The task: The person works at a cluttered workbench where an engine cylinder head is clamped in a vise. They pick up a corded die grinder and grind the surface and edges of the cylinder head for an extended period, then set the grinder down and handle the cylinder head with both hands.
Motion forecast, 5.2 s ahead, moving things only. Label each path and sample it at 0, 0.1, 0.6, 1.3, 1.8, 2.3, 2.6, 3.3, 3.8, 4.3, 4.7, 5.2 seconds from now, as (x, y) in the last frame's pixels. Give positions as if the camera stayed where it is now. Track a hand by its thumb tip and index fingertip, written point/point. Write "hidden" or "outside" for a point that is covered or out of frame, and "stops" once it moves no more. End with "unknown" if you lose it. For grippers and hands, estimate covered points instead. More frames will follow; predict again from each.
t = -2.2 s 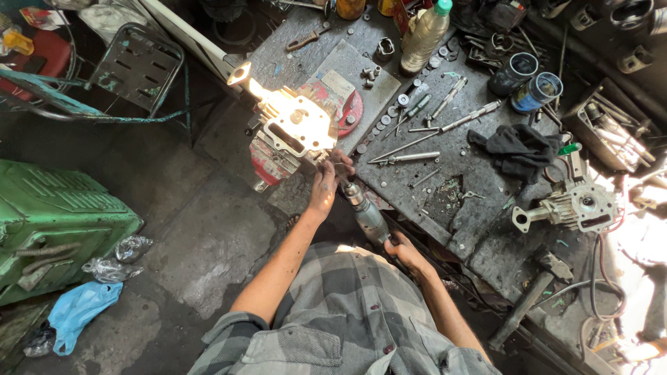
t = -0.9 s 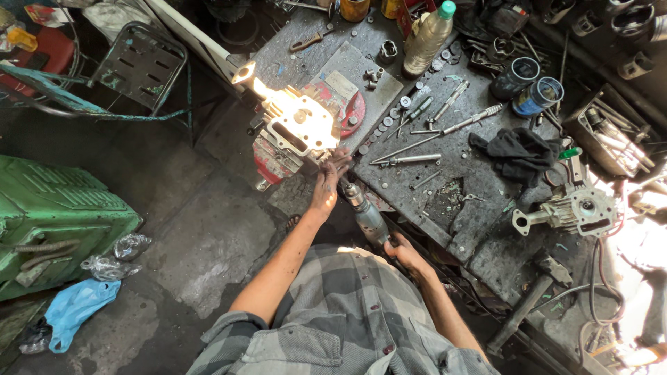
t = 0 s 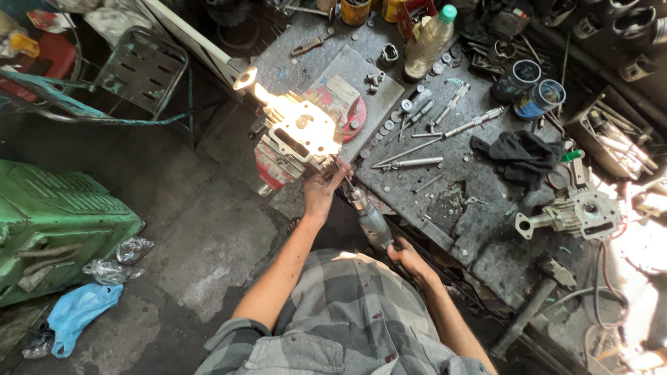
left hand: (343, 170)/(343, 164) (344, 172)/(344, 165) (347, 177)/(345, 168) (364, 221)/(368, 198) (363, 212)/(364, 197) (364, 211)/(364, 195) (335, 164)/(350, 156) (335, 155)/(346, 156) (337, 153)/(348, 155) (333, 155)/(348, 148) (333, 156)/(348, 153) (330, 159)/(345, 155)
right hand: (384, 245)/(389, 233) (383, 245)/(387, 232) (382, 247)/(382, 235) (383, 248)/(383, 236) (377, 251)/(368, 241) (378, 255)/(372, 245) (378, 254)/(373, 245) (379, 254)/(372, 241) (381, 253)/(374, 234) (382, 254)/(376, 235) (380, 255)/(376, 238) (381, 255)/(376, 241)

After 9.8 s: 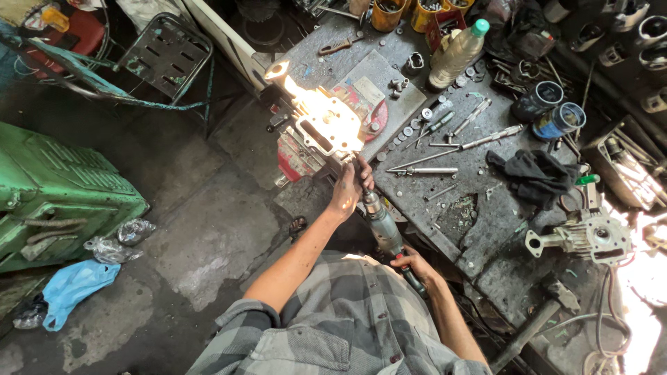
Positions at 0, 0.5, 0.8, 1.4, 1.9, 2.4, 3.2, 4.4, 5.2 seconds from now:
left hand: (350, 158)/(366, 161) (346, 158)/(367, 157) (346, 158)/(366, 156) (347, 158)/(367, 150) (346, 157)/(367, 149) (346, 156)/(367, 150) (362, 161)/(368, 165) (378, 216)/(378, 203) (377, 215)/(375, 205)

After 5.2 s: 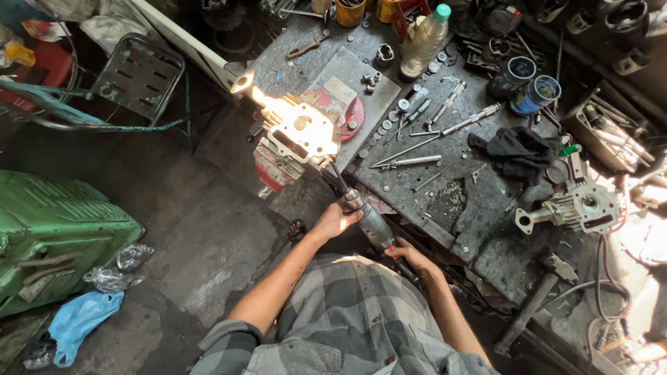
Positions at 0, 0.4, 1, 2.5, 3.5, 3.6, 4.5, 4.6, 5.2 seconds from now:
grey corded die grinder: (372, 224) (370, 223) (373, 232) (374, 248) (371, 252) (371, 252) (373, 259) (373, 258) (378, 262)
left hand: (368, 210)/(366, 200) (367, 212)/(365, 201) (364, 222)/(362, 208) (359, 228)/(366, 222) (361, 239)/(363, 235) (360, 240)/(363, 236) (359, 243)/(365, 233) (358, 244)/(364, 233) (349, 244)/(353, 229)
right hand: (383, 249)/(381, 239) (381, 238)/(379, 235) (381, 256)/(385, 243) (378, 265)/(383, 254) (374, 273)/(383, 259) (374, 273)/(382, 261) (379, 283)/(385, 268) (378, 283)/(385, 268) (384, 290)/(389, 271)

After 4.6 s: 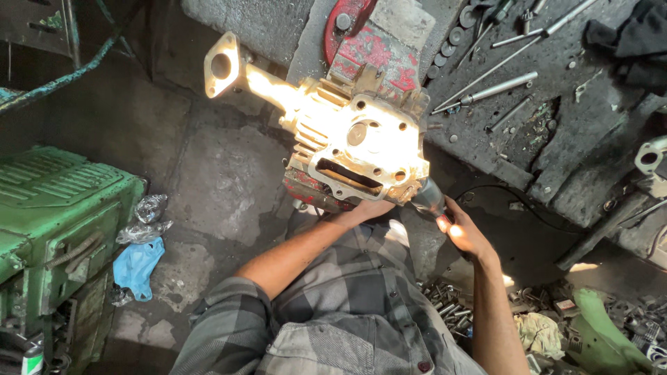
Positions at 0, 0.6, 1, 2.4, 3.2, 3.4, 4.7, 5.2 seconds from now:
grey corded die grinder: (428, 197) (432, 198) (432, 199) (424, 188) (415, 167) (420, 164) (414, 163) (413, 162)
left hand: (414, 192)/(420, 178) (398, 186)/(403, 170) (411, 193)/(416, 177) (415, 185)/(409, 164) (412, 166)/(407, 151) (418, 163)/(414, 148) (416, 158)/(408, 141) (412, 157)/(404, 137)
right hand: (434, 219)/(435, 195) (440, 222)/(440, 197) (440, 222)/(439, 197) (433, 212)/(429, 189) (428, 189)/(431, 164) (432, 183)/(434, 158) (430, 160)/(418, 176) (424, 177)/(430, 155)

